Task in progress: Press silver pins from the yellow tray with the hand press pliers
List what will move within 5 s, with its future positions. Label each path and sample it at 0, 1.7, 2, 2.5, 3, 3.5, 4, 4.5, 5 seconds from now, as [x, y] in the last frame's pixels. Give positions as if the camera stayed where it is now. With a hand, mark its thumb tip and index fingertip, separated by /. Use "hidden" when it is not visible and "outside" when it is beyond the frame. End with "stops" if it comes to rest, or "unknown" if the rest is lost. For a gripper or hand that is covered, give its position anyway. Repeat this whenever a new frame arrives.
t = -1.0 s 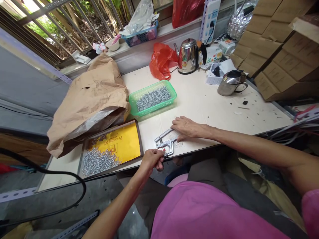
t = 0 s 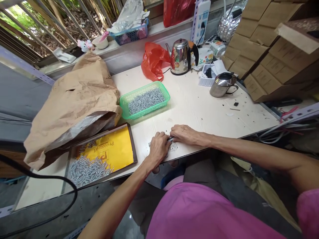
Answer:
silver hand press pliers: [169, 139] [161, 154] [161, 154] [161, 154] [160, 147] [164, 145] [165, 145] [165, 144] [163, 142]
left hand: [170, 142]/[169, 141] [94, 164]/[100, 162] [94, 165]/[98, 164] [87, 166]/[92, 162] [145, 154]/[148, 148] [146, 153]/[148, 155] [163, 155]/[160, 160] [165, 155]/[161, 159] [162, 152]/[159, 157]
right hand: [173, 140]/[173, 139] [147, 106]/[144, 103] [159, 136]/[154, 134] [176, 150]/[173, 148] [176, 149]/[173, 147] [182, 144]/[179, 142] [180, 142]/[181, 142] [180, 141]/[181, 142] [177, 138]/[178, 138]

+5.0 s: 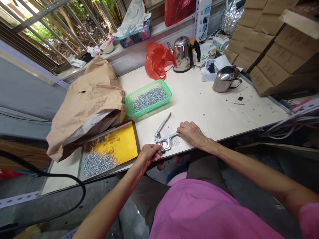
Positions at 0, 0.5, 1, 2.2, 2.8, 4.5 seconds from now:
silver hand press pliers: [165, 137] [165, 137] [164, 138] [165, 139] [172, 134] [161, 140]
left hand: [164, 147]/[161, 151] [164, 146]/[160, 153] [163, 147]/[161, 153] [163, 150]/[162, 156] [174, 140]/[171, 130] [182, 154]/[185, 148]
right hand: [179, 134]/[180, 134] [179, 133]/[180, 135] [180, 134]/[180, 136] [177, 140]/[173, 128] [180, 140]/[175, 129] [143, 159]/[142, 156]

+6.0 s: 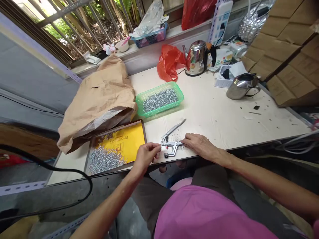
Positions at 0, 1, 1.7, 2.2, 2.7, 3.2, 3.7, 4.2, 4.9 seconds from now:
silver hand press pliers: [172, 142] [173, 142] [172, 143] [179, 138] [182, 137] [178, 133] [168, 141] [168, 140] [169, 145]
small silver pin: [162, 145] [168, 152] [168, 153] hidden hidden hidden hidden hidden hidden
left hand: [161, 146]/[160, 148] [172, 151]/[166, 156] [172, 151]/[165, 157] [181, 146]/[180, 134] [182, 139]/[182, 136] [182, 138]/[183, 133] [193, 151]/[191, 140] [126, 154]/[129, 150] [114, 153]/[116, 157]
right hand: [187, 145]/[185, 146] [185, 146]/[180, 136] [185, 145]/[182, 132] [186, 146]/[183, 135] [185, 137]/[186, 134] [184, 134]/[183, 129] [172, 132]/[172, 133] [163, 150]/[165, 153] [169, 128]/[167, 126]

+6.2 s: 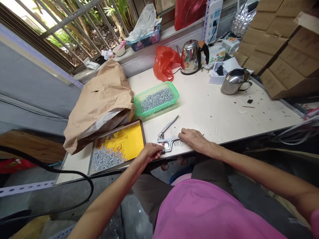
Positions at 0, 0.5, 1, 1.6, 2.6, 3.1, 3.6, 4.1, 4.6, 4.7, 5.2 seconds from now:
silver hand press pliers: [167, 139] [168, 139] [168, 140] [175, 135] [166, 138] [167, 140] [166, 146] [166, 141] [168, 140] stops
left hand: [168, 147]/[163, 151] [169, 148]/[163, 152] [165, 148]/[162, 155] [176, 141]/[173, 131] [190, 151]/[187, 139] [155, 162]/[158, 159] [111, 153]/[114, 155] [122, 146]/[124, 146] [165, 147]/[163, 152] [165, 148]/[163, 153] [167, 150]/[163, 154]
right hand: [181, 139]/[182, 140] [180, 143]/[170, 124] [179, 141]/[177, 131] [182, 140]/[180, 131] [173, 122]/[174, 122] [160, 153]/[163, 153] [157, 104]/[156, 100] [178, 140]/[176, 140] [182, 140]/[183, 141] [182, 139]/[183, 141] [180, 144]/[173, 125]

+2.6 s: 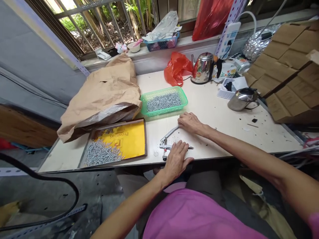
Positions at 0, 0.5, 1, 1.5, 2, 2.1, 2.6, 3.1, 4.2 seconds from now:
silver hand press pliers: [168, 141] [169, 144] [168, 149] [168, 145] [170, 143] [170, 143] [170, 144] [169, 145] [176, 137]
left hand: [193, 159]/[190, 146] [155, 165]/[158, 162] [108, 148]/[110, 150] [123, 142]/[123, 143] [167, 150]/[164, 155] [167, 151]/[164, 156] [168, 154]/[164, 158] [166, 153]/[162, 159] [178, 140]/[178, 135]
right hand: [178, 127]/[178, 127] [160, 156]/[163, 157] [166, 106]/[165, 102] [182, 146]/[179, 145] [185, 146]/[185, 148] [185, 145]/[185, 147] [183, 150]/[178, 130] [182, 147]/[179, 135] [181, 139]/[181, 134]

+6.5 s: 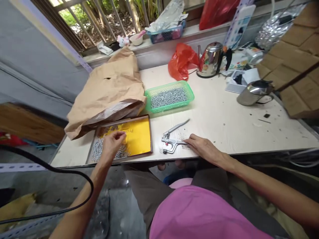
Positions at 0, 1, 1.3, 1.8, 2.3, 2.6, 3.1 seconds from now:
silver hand press pliers: [172, 140] [179, 139] [179, 139] [178, 139] [181, 137] [185, 135] [186, 134]
left hand: [125, 135]/[125, 135] [177, 148]/[173, 154] [178, 149]/[174, 155] [179, 149]/[175, 155] [182, 145]/[180, 139] [187, 141]/[186, 129] [187, 138]/[186, 134]
right hand: [188, 144]/[183, 143] [198, 141]/[195, 141] [196, 142]/[195, 141] [191, 143]/[181, 123] [190, 141]/[189, 132] [191, 142]/[189, 130] [190, 137]/[190, 132]

